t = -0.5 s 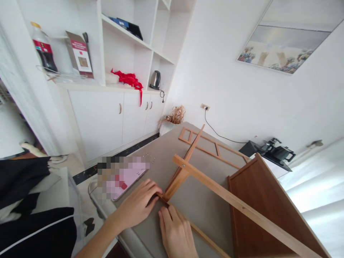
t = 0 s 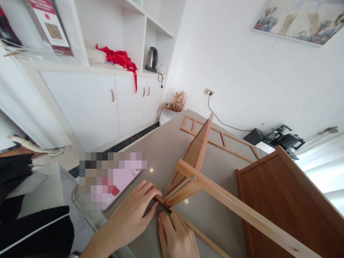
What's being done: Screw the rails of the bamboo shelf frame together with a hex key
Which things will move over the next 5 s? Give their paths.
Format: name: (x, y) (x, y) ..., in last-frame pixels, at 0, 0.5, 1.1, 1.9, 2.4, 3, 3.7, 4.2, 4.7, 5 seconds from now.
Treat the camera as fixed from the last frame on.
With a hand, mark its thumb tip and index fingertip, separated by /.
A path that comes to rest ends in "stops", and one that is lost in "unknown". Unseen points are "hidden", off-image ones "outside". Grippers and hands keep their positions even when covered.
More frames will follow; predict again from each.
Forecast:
bamboo shelf frame with two attached shelves: (258, 219) (253, 223) (254, 224) (253, 223) (253, 221) (253, 220) (253, 218) (252, 217) (252, 216) (257, 214)
left hand: (153, 201)/(159, 201) (151, 200)/(158, 202) (151, 201)/(158, 202) (150, 211)/(161, 200) (148, 211)/(161, 199) (149, 212)/(160, 200) (150, 211)/(160, 199) (151, 211)/(161, 200) (150, 208)/(159, 203) (153, 204)/(159, 203)
right hand: (163, 220)/(159, 218) (166, 218)/(161, 216) (166, 222)/(161, 215) (165, 223)/(161, 214) (165, 221)/(161, 215) (165, 220)/(162, 213) (165, 219)/(161, 213) (165, 216)/(163, 212) (166, 217)/(162, 214) (167, 220)/(161, 218)

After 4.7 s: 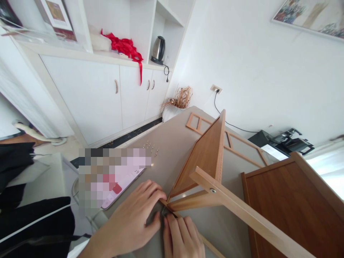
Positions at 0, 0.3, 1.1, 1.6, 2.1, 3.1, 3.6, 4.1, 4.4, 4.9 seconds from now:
bamboo shelf frame with two attached shelves: (263, 226) (269, 226) outside outside outside (251, 220) (267, 234) outside outside (295, 256)

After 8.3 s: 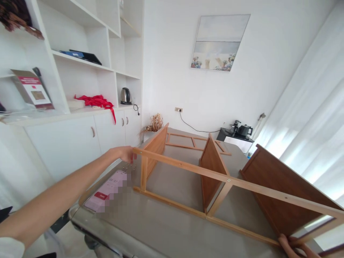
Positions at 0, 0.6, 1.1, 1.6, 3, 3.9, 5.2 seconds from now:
bamboo shelf frame with two attached shelves: hidden (215, 186) (215, 184) (221, 177) (239, 190) (234, 188) (234, 188)
bamboo shelf panel: hidden (280, 187) (281, 189) (296, 205) (314, 204) (308, 198) (301, 190)

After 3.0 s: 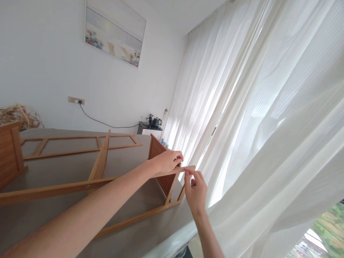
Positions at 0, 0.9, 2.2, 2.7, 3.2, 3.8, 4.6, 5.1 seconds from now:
bamboo shelf panel: (162, 165) (162, 163) (161, 159) (160, 158) (160, 159) (163, 158) (166, 164) (164, 162)
small metal screw: hidden (181, 162) (182, 171) stops
left hand: (182, 160)/(182, 164) (181, 161)/(181, 161) (177, 167)/(181, 171) (176, 166)/(180, 170) (176, 167)/(181, 170) (178, 166)/(182, 168) stops
right hand: (188, 174)/(185, 172) (183, 162)/(180, 162) (186, 174)/(184, 175) stops

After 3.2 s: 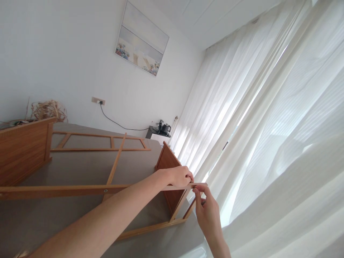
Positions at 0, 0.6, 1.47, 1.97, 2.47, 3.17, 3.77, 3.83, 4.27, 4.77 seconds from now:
bamboo shelf panel: (171, 170) (175, 169) (177, 175) (176, 174) (175, 173) (175, 168) (171, 167) stops
left hand: (188, 181)/(193, 185) (191, 181)/(194, 183) (189, 180)/(194, 185) (191, 179)/(195, 178) (193, 187)/(192, 180) (192, 184)/(191, 187) (193, 184)/(192, 188) (193, 184)/(192, 188) (194, 183)/(198, 187) (193, 184)/(199, 190)
right hand: (196, 189)/(194, 190) (198, 190)/(195, 191) (197, 189)/(195, 191) (198, 189)/(196, 191) (198, 189)/(195, 191) (197, 189)/(195, 190) (197, 189)/(196, 191) (197, 189)/(196, 191) (202, 197)/(203, 207) (209, 200)/(203, 190)

